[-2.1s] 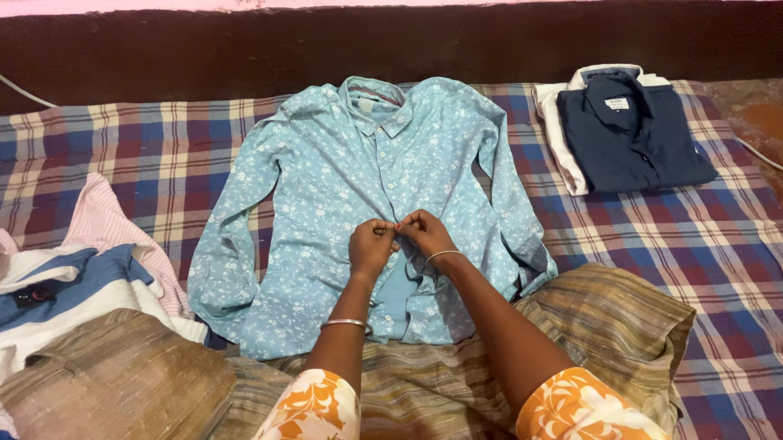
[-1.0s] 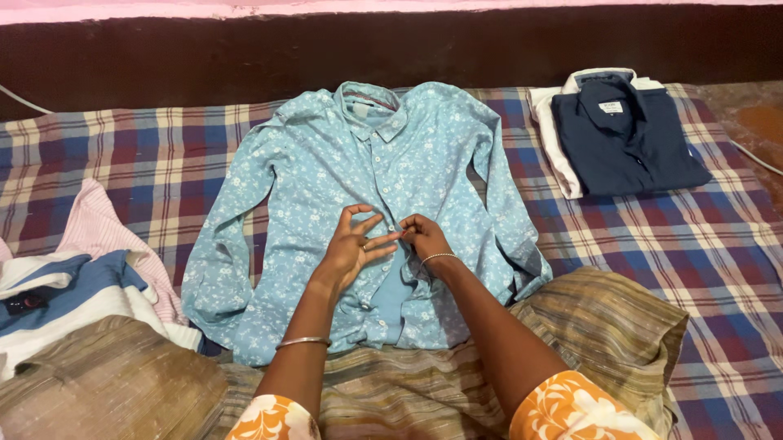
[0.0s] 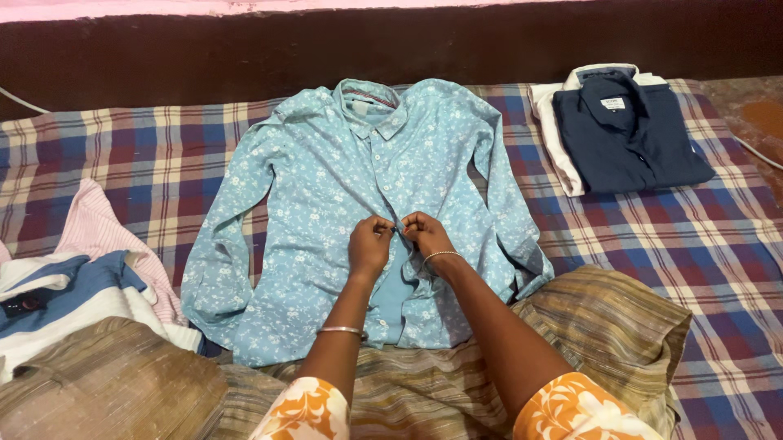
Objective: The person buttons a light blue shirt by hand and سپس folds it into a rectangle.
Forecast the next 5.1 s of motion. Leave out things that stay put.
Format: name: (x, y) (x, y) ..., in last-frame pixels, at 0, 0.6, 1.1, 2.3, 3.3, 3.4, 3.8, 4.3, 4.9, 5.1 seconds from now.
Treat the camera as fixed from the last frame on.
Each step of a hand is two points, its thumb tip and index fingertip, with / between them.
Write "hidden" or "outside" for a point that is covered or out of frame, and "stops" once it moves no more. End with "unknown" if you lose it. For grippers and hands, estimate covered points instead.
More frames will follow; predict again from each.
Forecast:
left hand: (391, 229)/(389, 225) (391, 228)/(390, 226) (392, 227)/(391, 225) (397, 230)/(393, 226) (384, 236)/(379, 224) (385, 238)/(381, 225) (379, 270)/(379, 268) (384, 287)/(383, 277) (394, 269)/(393, 267) (392, 264)/(386, 258)
right hand: (406, 233)/(402, 227) (406, 231)/(400, 225) (406, 231)/(399, 225) (409, 235)/(401, 229) (405, 231)/(400, 227) (408, 233)/(404, 218) (407, 266)/(417, 255) (413, 272)/(412, 271) (417, 269)/(408, 262) (416, 269)/(406, 259)

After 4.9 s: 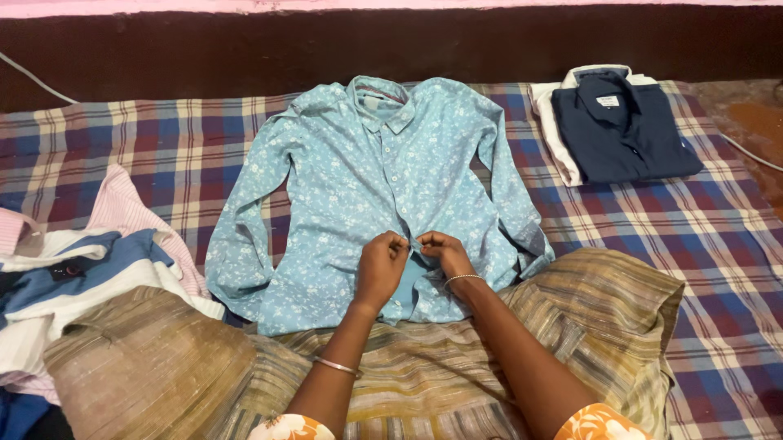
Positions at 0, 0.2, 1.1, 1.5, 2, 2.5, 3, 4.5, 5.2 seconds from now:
light blue floral shirt: (389, 202) (390, 202) (388, 200) (389, 198) (390, 197) (390, 197) (391, 196) (390, 206) (385, 169)
left hand: (405, 248)/(404, 246) (403, 244)/(398, 238) (401, 244)/(395, 235) (399, 247)/(395, 238) (395, 242)/(390, 237) (391, 243)/(388, 240) (390, 241)/(385, 241) (320, 206)/(292, 188) (346, 176)/(310, 124)
right hand: (425, 253)/(416, 246) (424, 252)/(415, 243) (410, 255)/(412, 248) (407, 253)/(412, 247) (409, 250)/(406, 242) (405, 250)/(405, 240) (403, 244)/(403, 238) (472, 193)/(488, 185) (473, 164)/(508, 131)

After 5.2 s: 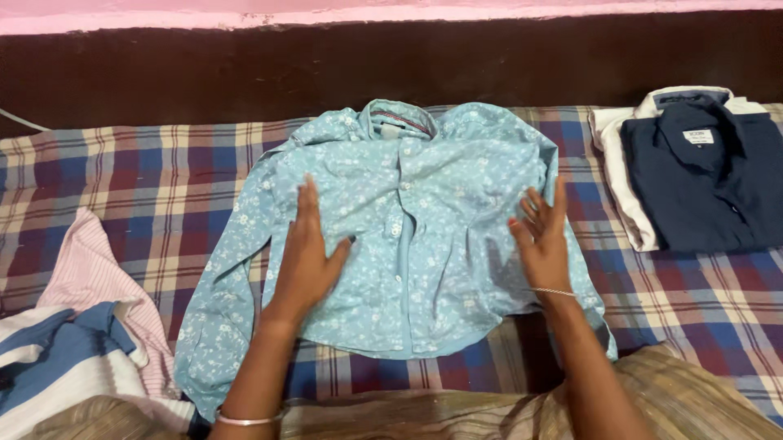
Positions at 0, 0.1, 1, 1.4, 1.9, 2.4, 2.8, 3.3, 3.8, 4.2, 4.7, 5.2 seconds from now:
light blue floral shirt: (401, 226) (401, 226) (412, 234) (416, 239) (415, 262) (416, 259) (418, 259) (416, 244) (415, 246) (418, 238) stops
left hand: (353, 238)/(308, 175) (383, 265)/(355, 199) (323, 316)/(338, 289) (307, 319)/(322, 298) (375, 366)/(347, 346) (407, 373)/(401, 366) (424, 375)/(418, 365) (418, 288)/(416, 278) (415, 282)/(419, 282) (424, 281)/(425, 273) stops
right hand: (514, 219)/(561, 177) (487, 229)/(526, 182) (533, 293)/(537, 275) (531, 305)/(521, 300) (527, 300)/(532, 301) (451, 339)/(456, 332) (438, 318)/(453, 315) (437, 274)/(441, 274) (444, 274)/(444, 273) (442, 278)/(439, 275) (439, 283)/(434, 274) (435, 283)/(434, 276)

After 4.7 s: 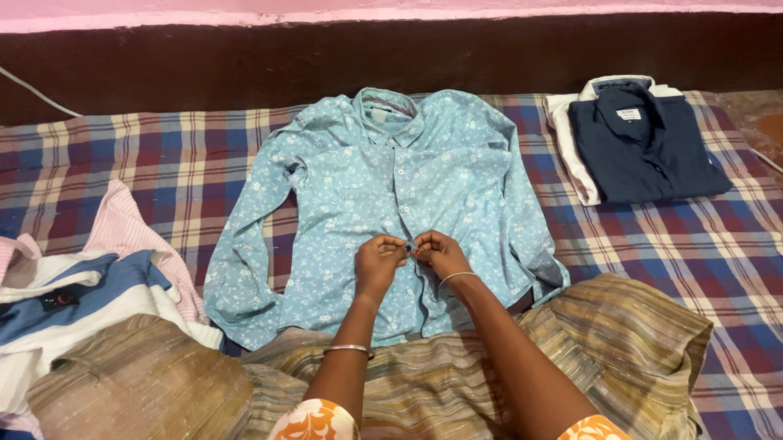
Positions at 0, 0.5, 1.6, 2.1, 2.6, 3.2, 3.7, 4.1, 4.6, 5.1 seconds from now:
left hand: (404, 247)/(405, 243) (405, 248)/(400, 243) (404, 253)/(390, 255) (404, 275)/(403, 270) (406, 289)/(402, 287) (408, 275)/(407, 269) (406, 272)/(403, 269) stops
right hand: (418, 254)/(414, 246) (414, 254)/(413, 248) (417, 251)/(415, 249) (445, 257)/(444, 253) (425, 280)/(429, 281) (422, 276)/(420, 274) (423, 274)/(418, 272) stops

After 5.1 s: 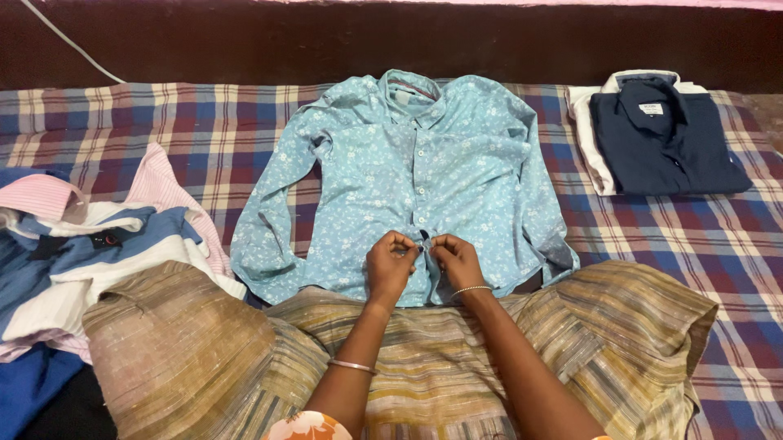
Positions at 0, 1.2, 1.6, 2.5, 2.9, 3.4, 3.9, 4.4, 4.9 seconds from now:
light blue floral shirt: (417, 191) (416, 193) (417, 193) (417, 199) (417, 201) (417, 214) (414, 218) (413, 215) (416, 237)
left hand: (418, 249)/(413, 247) (424, 247)/(414, 245) (416, 247)/(405, 246) (381, 218)/(372, 210) (375, 230)/(368, 207) (359, 274)/(338, 271) (377, 250)/(370, 205) (354, 230)/(357, 222) (367, 233)/(360, 231)
right hand: (434, 249)/(430, 247) (430, 253)/(428, 247) (426, 256)/(426, 247) (489, 221)/(491, 212) (488, 235)/(478, 205) (505, 283)/(511, 276) (453, 237)/(466, 198) (466, 235)/(470, 206) (481, 244)/(484, 244)

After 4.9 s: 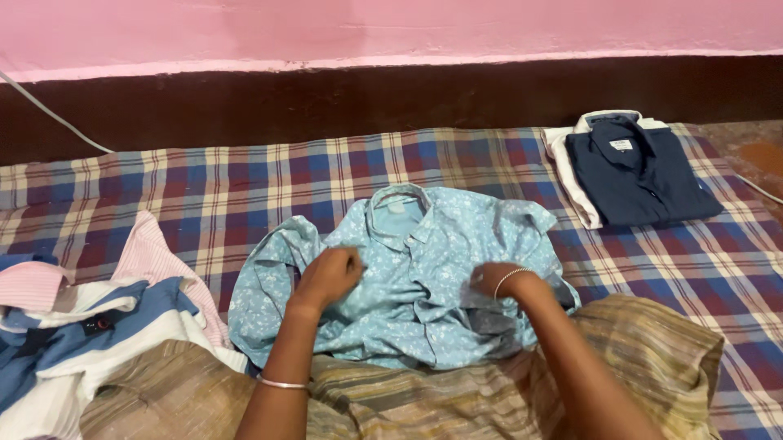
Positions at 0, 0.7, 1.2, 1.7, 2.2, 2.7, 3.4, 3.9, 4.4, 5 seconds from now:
light blue floral shirt: (410, 281) (406, 284) (431, 226) (477, 195) (570, 152) (519, 192) (542, 235) (566, 186) (555, 205) (578, 203)
left hand: (360, 282)/(352, 280) (334, 236)/(329, 230) (317, 40)/(321, 51) outside outside outside (524, 178)/(520, 112) (386, 182)/(393, 182) (481, 277)/(483, 254) (506, 257)/(507, 236)
right hand: (476, 285)/(478, 283) (496, 223)/(504, 207) (603, 84)/(594, 93) outside/(703, 25) outside outside outside/(618, 16) outside outside outside

